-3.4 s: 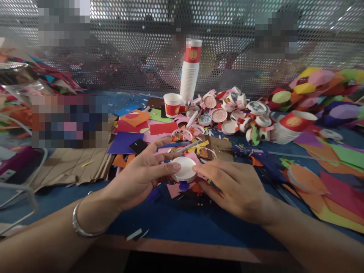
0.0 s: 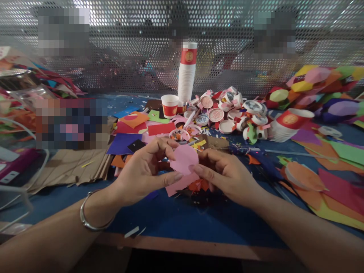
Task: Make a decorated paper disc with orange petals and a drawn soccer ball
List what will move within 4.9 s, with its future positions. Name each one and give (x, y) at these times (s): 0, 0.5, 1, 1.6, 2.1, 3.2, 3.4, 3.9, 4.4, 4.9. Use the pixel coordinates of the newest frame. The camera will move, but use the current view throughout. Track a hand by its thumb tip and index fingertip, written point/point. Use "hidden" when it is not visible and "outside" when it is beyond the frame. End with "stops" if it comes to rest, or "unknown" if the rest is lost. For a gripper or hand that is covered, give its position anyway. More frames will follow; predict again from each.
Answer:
pink and white paper disc: (184, 160) (183, 173) (169, 154) (164, 155) (167, 151) (178, 165) (180, 167) (181, 170) stops
dark thread snips: (206, 199) (206, 199) (205, 198) (214, 197) (214, 184) (203, 161) (203, 162) (204, 164) stops
left hand: (184, 177)/(173, 162) (186, 174)/(184, 157) (172, 154)/(172, 145) (168, 147)/(161, 148) (165, 149)/(162, 143) (184, 169)/(178, 158) (187, 172)/(177, 163) (188, 174)/(180, 164) (190, 177)/(183, 165) (190, 178)/(185, 167)
right hand: (190, 168)/(191, 168) (191, 173)/(193, 175) (206, 198)/(211, 196) (218, 205)/(215, 205) (218, 196)/(219, 194) (199, 165)/(199, 167) (199, 168)/(200, 171) stops

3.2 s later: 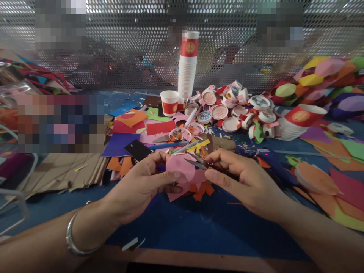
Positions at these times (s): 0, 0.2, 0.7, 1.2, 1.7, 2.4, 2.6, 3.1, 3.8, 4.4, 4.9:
pink and white paper disc: (180, 169) (182, 172) (184, 176) (185, 177) (186, 178) (184, 175) (182, 175) (185, 183) (184, 163) (166, 145) (173, 197)
dark thread snips: (209, 167) (209, 168) (211, 170) (213, 170) (213, 171) (217, 168) (217, 171) (213, 177) (225, 152) (235, 154) (233, 159)
left hand: (187, 175)/(180, 161) (191, 178)/(179, 166) (192, 181)/(181, 167) (194, 184)/(185, 168) (194, 185)/(187, 171) (191, 178)/(183, 173) (187, 175)/(182, 175) (192, 181)/(188, 180) (187, 171)/(187, 157) (170, 145)/(172, 145) (173, 200)/(178, 178)
right hand: (204, 170)/(203, 171) (204, 174)/(205, 175) (206, 174)/(207, 178) (206, 173)/(206, 177) (205, 172)/(207, 177) (208, 169)/(208, 174) (207, 173)/(208, 178) (205, 180)/(206, 186) (216, 153)/(218, 156) (218, 150)/(222, 150) (216, 158)/(220, 154)

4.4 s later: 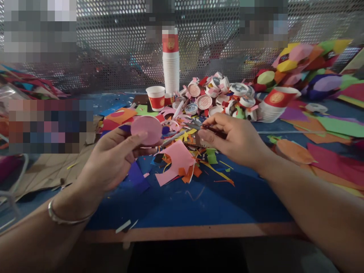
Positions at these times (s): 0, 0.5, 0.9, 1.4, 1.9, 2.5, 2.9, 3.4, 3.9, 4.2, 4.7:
pink and white paper disc: (147, 131) (159, 180) (158, 182) (157, 185) (157, 185) (157, 185) (157, 185) (159, 186) (159, 186) (160, 186) (171, 169)
dark thread snips: (209, 132) (210, 136) (211, 139) (212, 132) (218, 124) (219, 137) (222, 137) (239, 167) (238, 175) (242, 180) (242, 180)
pink paper offcut: (178, 159) (178, 159) (178, 159) (178, 159) (177, 157) (161, 139) (155, 139) stops
left hand: (151, 131)/(154, 131) (158, 181)/(163, 163) unknown
right hand: (197, 133)/(203, 134) (198, 142)/(203, 139) (202, 145)/(207, 141) (204, 138)/(211, 136) (207, 129)/(210, 124) (206, 143)/(218, 143) (209, 143)/(221, 143) (228, 169)/(235, 169) (226, 175)/(233, 173) (178, 194)/(178, 187) (186, 180)/(185, 175)

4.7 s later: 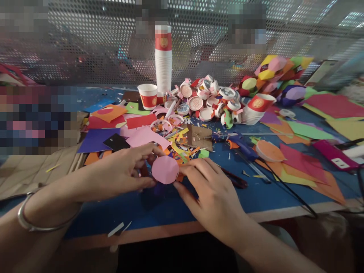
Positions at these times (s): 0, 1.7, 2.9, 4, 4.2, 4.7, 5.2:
pink and white paper disc: (166, 170) (160, 145) (161, 148) (165, 153) (165, 154) (164, 156) (163, 146)
blue hot glue gun: (241, 144) (247, 130) (219, 130) (218, 138) (219, 138) (216, 141) (221, 143)
left hand: (158, 182)/(168, 156) (162, 149)/(165, 143) (162, 149)/(164, 144) (167, 155)/(168, 150) (167, 155)/(167, 150) (165, 157)/(164, 150) (164, 148)/(164, 142)
right hand: (179, 180)/(178, 176) (246, 138)/(247, 139) (208, 146)/(213, 149) (208, 149)/(209, 159) (208, 149)/(206, 156) (208, 150)/(213, 156) (208, 152)/(214, 158)

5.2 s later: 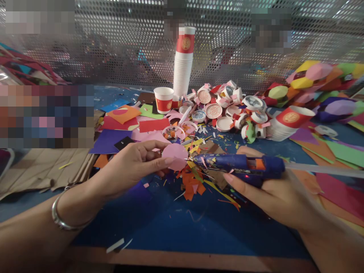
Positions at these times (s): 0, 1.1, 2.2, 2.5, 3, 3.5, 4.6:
pink and white paper disc: (175, 157) (176, 156) (172, 144) (168, 139) (167, 140) (170, 140) (173, 145)
blue hot glue gun: (247, 165) (242, 169) (259, 154) (262, 145) (270, 142) (236, 160) (244, 176)
bunch of orange paper petals: (193, 187) (193, 187) (193, 187) (193, 187) (193, 187) (193, 187) (203, 219)
left hand: (176, 160)/(177, 151) (177, 163)/(178, 149) (171, 146)/(167, 147) (167, 144)/(161, 144) (167, 144)/(162, 143) (166, 143)/(169, 142) (170, 148)/(175, 142)
right hand: (228, 172)/(234, 180) (228, 175)/(240, 184) (239, 164)/(237, 169) (247, 149)/(265, 165) (250, 145)/(261, 157) (234, 165)/(245, 170) (217, 226)/(203, 221)

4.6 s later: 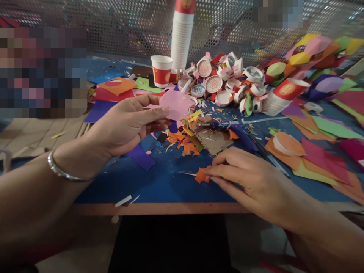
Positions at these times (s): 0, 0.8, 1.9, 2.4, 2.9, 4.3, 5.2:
pink and white paper disc: (175, 105) (184, 119) (182, 120) (175, 121) (177, 123) (182, 135) (183, 136)
orange paper petal: hidden hidden (197, 169) (202, 134) (204, 119) (194, 122) (195, 121)
left hand: (171, 107)/(176, 103) (181, 123)/(182, 117) (179, 125)/(178, 118) (180, 128)/(176, 119) (181, 124)/(176, 126) (198, 146)/(189, 138) (201, 153)/(188, 141)
right hand: (216, 179)/(202, 179) (213, 175)/(207, 176) (197, 165)/(200, 166) (201, 133)/(203, 133) (204, 119)/(203, 115) (196, 123)/(200, 127) (194, 122)/(198, 128)

